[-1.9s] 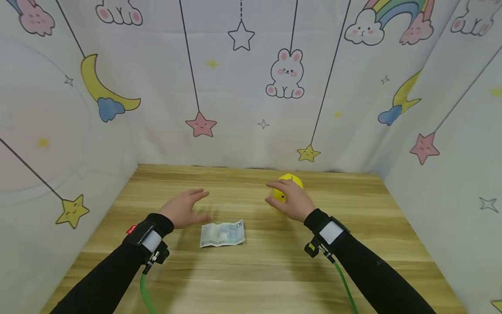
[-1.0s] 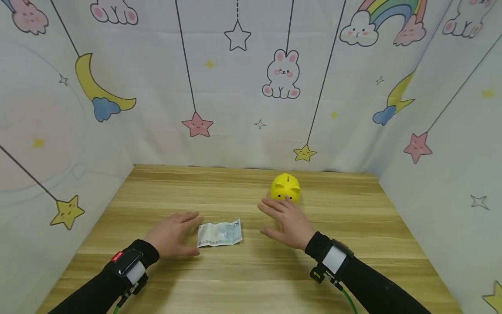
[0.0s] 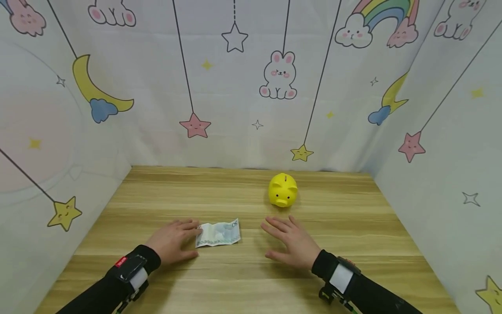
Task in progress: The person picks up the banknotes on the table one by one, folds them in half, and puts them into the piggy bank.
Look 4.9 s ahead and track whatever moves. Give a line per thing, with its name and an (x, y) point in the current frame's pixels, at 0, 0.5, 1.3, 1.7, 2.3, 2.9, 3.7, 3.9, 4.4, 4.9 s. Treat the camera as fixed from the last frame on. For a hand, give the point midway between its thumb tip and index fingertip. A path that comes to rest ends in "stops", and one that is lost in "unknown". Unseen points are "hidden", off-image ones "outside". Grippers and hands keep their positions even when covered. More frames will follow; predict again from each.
pale blue banknote: (218, 234) (218, 233) (221, 233) (221, 229) (235, 217) (247, 209) (254, 196) (256, 194) (261, 192) (261, 190)
left hand: (197, 240) (198, 238) (200, 236) (200, 232) (210, 214) (222, 205) (237, 197) (241, 195) (250, 189) (253, 187)
right hand: (259, 237) (260, 237) (259, 236) (257, 235) (255, 218) (264, 204) (266, 195) (264, 194) (260, 189) (258, 189)

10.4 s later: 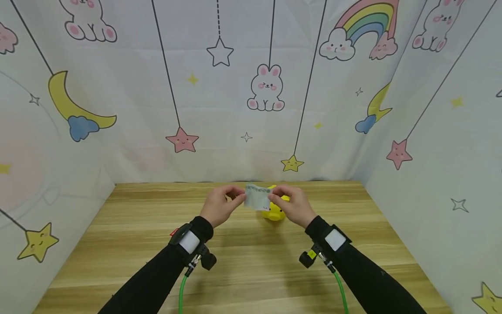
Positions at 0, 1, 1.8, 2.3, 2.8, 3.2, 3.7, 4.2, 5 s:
left hand: (242, 195) (247, 193) (243, 194) (242, 198) (246, 197) (244, 191) (248, 191) (247, 193) (253, 196)

